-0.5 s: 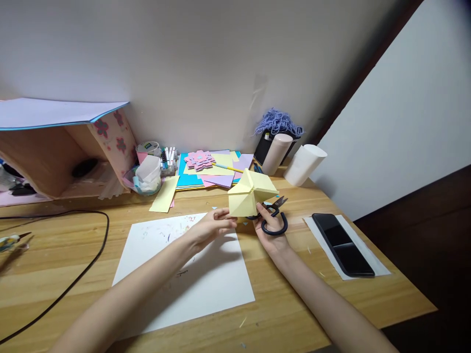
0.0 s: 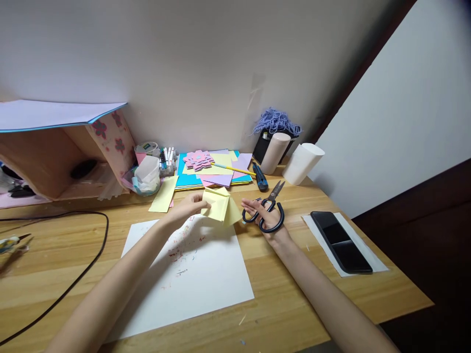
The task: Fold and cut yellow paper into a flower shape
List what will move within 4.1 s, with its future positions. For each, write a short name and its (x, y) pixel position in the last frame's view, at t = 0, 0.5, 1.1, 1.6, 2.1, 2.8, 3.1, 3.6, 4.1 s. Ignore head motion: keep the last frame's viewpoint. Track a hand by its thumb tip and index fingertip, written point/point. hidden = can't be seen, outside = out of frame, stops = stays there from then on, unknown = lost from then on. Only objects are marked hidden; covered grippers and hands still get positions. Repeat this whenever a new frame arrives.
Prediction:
folded yellow paper: (220, 207) (224, 210) (238, 201) (208, 189) (205, 190) (209, 193) (209, 193) (213, 196) (214, 196)
black-handled scissors: (268, 208) (254, 215) (266, 212) (251, 217) (236, 238) stops
left hand: (211, 206)/(217, 202) (207, 207)/(212, 202) (231, 214)/(234, 211) (212, 199)/(209, 188) (207, 200)/(204, 187) (210, 204)/(208, 189) (210, 204)/(208, 190) (213, 206)/(211, 192) (214, 207)/(213, 192)
right hand: (252, 202)/(255, 206) (243, 210)/(245, 221) (248, 207)/(253, 208) (262, 207)/(239, 222) (244, 223)/(228, 252) (243, 223)/(231, 247) (241, 224)/(230, 246) (246, 216)/(230, 246) (247, 216)/(231, 245)

